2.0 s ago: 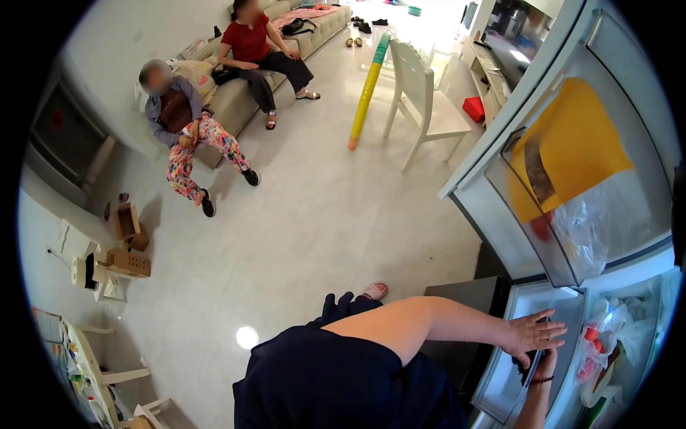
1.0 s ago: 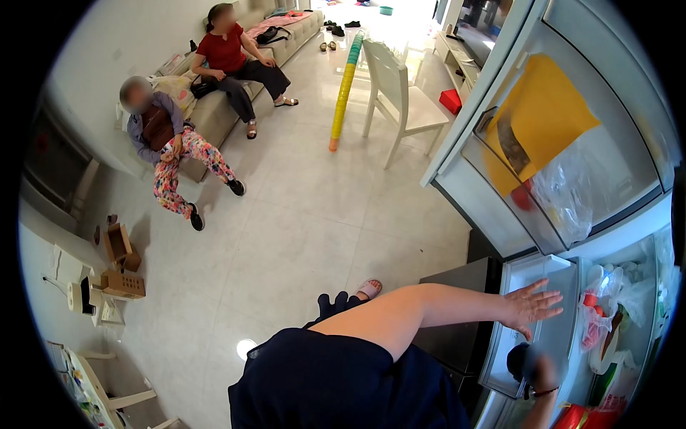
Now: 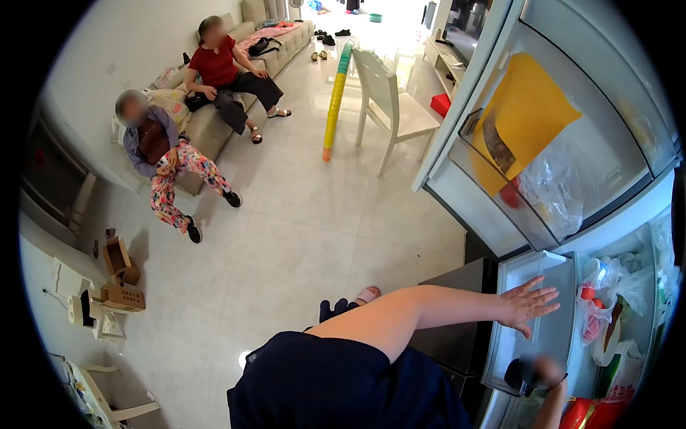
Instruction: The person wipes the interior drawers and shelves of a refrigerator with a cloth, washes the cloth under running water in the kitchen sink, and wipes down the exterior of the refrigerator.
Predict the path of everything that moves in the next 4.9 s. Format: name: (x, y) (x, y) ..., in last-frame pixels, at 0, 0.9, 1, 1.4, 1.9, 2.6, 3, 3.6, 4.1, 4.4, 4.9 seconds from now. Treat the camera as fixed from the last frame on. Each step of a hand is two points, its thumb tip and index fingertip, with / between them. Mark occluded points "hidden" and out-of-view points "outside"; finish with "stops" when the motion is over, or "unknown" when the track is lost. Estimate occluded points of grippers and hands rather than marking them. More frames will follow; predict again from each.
gray and yellow cleaning cloth: (520, 374) (538, 399) (525, 409) (465, 405) (430, 409) (460, 382) (469, 349) (529, 276) (541, 273) (539, 274) (531, 273)
right hand: (533, 368)/(533, 371) (559, 387)/(561, 380) (539, 402)/(536, 396) (472, 401)/(470, 407) (434, 411)/(432, 411) (467, 405)/(456, 411) (485, 369)/(490, 361) (526, 363)/(530, 366) stops

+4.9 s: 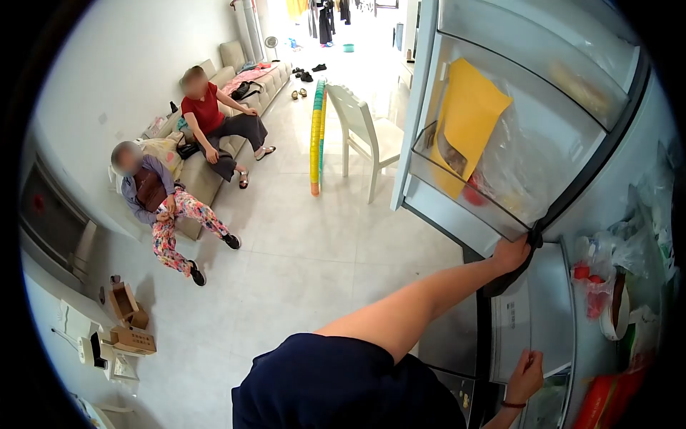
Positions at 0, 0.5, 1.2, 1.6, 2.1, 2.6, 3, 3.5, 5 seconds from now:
gray and yellow cleaning cloth: (517, 266) (513, 269) (510, 265) (554, 301) (536, 314) (552, 313) (543, 367) (526, 389) (534, 283)
clear plastic refrigerator drawer: (531, 313) (529, 313) (526, 312) (531, 316) (530, 311) (535, 303) (528, 301) (547, 315) (531, 307)
left hand: (526, 247)/(526, 238) (520, 241)/(517, 237) (517, 260)/(518, 249) (561, 299)/(563, 290) (552, 289)/(547, 302) (563, 284)/(578, 284) (559, 349)/(567, 360) (493, 316)/(494, 317) (507, 312)/(530, 301)
right hand: (529, 352)/(531, 356) (528, 352)/(530, 358) (524, 352)/(528, 355) (529, 354)/(528, 361) (528, 354)/(528, 359) (527, 355)/(531, 355) (481, 374)/(513, 350) (547, 399)/(559, 377) (538, 257)/(533, 262)

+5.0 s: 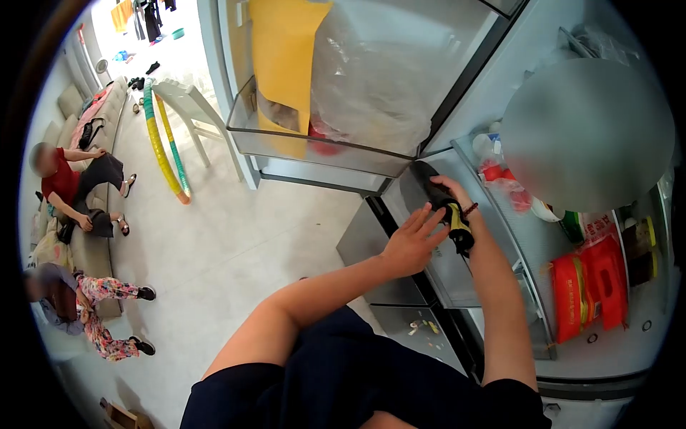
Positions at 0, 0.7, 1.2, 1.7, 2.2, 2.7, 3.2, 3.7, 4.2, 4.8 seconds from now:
gray and yellow cleaning cloth: (443, 204) (469, 257) (494, 294) (469, 334) (471, 300) (425, 294) (299, 298) (156, 348) (112, 373) (89, 395)
clear plastic refrigerator drawer: (450, 231) (447, 236) (448, 237) (456, 234) (464, 228) (448, 228) (448, 228) (448, 228) hidden hidden
left hand: (426, 248)/(447, 229) (421, 247)/(450, 228) (421, 249)/(447, 227) (427, 249)/(454, 226) (445, 249)/(473, 218) (390, 277)/(409, 283) (243, 267)/(278, 270) (141, 336)/(152, 330) (96, 377)/(97, 367) unknown
right hand: (435, 176)/(431, 182) (466, 225)/(456, 230) (484, 269)/(484, 269) (462, 316)/(461, 309) (490, 277)/(482, 273) (463, 263)/(435, 258) (341, 273)/(312, 273) (134, 323)/(138, 328) (115, 362)/(126, 368) (88, 371)/(89, 373)

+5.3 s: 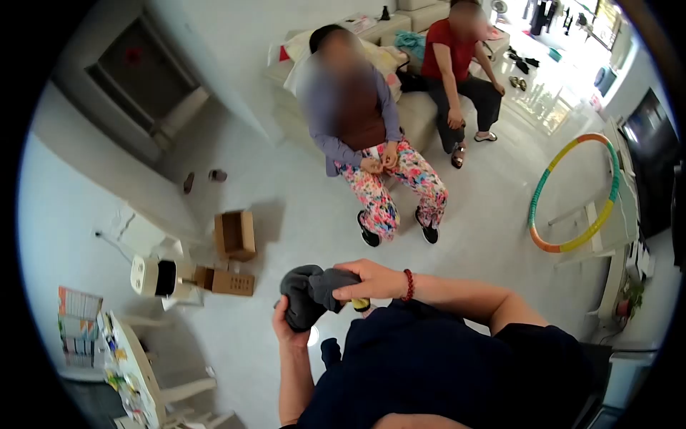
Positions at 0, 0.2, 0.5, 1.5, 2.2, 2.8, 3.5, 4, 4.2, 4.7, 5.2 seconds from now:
gray and yellow cleaning cloth: (316, 294) (321, 287) (293, 288) (300, 317) (304, 342) (258, 367) outside outside outside hidden hidden
left hand: (280, 297)/(300, 282) (285, 277)/(311, 265) (260, 286)/(287, 275) (280, 315)/(302, 307) (298, 370)/(302, 346) (274, 370)/(255, 377) outside outside outside unknown
right hand: (338, 296)/(332, 291) (311, 284)/(303, 276) (310, 284)/(295, 259) (280, 288)/(279, 288) (287, 324)/(288, 326) (249, 376)/(253, 378) outside outside outside unknown

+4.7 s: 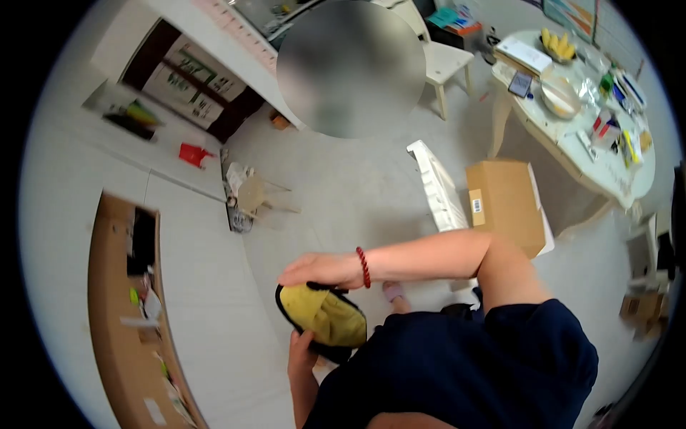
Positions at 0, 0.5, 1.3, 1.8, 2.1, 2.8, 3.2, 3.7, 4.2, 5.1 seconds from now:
gray and yellow cleaning cloth: (323, 317) (311, 112) (289, 39) (299, 13) (304, 6) outside outside outside outside outside
left hand: (310, 329)/(313, 314) (289, 144)/(295, 141) (284, 34)/(293, 34) (296, 10)/(303, 11) (306, 4)/(312, 4) outside outside outside outside outside
right hand: (282, 281)/(284, 294) (317, 66)/(310, 73) (305, 29)/(304, 34) (312, 7)/(311, 9) (308, 0)/(309, 2) outside outside outside outside outside

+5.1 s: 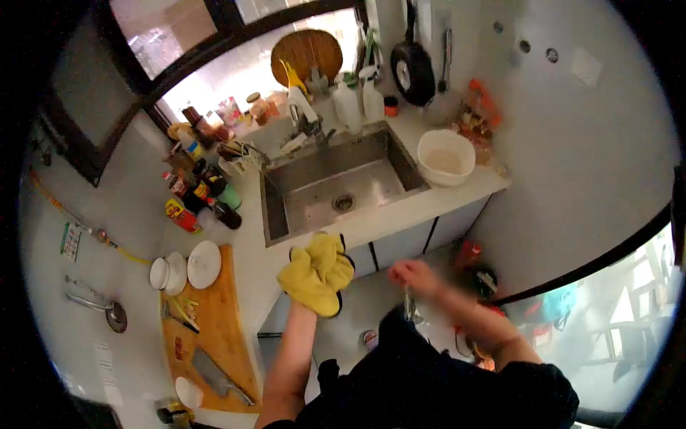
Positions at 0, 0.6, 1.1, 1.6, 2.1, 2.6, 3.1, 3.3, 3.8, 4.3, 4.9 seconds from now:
gray and yellow cleaning cloth: (317, 275) (305, 179) (295, 162) (314, 187) (314, 191) (324, 196) (316, 194) (311, 199) (317, 180) (310, 186) (323, 191)
metal faucet handle: (328, 136) (324, 115) hidden hidden hidden hidden hidden hidden hidden hidden hidden
left hand: (306, 253)/(333, 253) (296, 165)/(310, 161) (297, 152)/(299, 147) (299, 180)/(311, 180) (311, 194)/(321, 187) (314, 189)/(322, 187) (306, 191)/(313, 188) (319, 198)/(324, 198) (290, 188)/(302, 193) (307, 173)/(316, 174) (308, 186)/(318, 188)
right hand: (396, 266)/(393, 276) (333, 135)/(331, 129) (331, 144)/(329, 133) (326, 168)/(327, 168) (307, 197)/(310, 191) (320, 188)/(321, 187) (310, 188)/(312, 184) (301, 190)/(303, 184) (326, 159)/(323, 166) (302, 195)/(306, 186) (320, 173)/(322, 174)

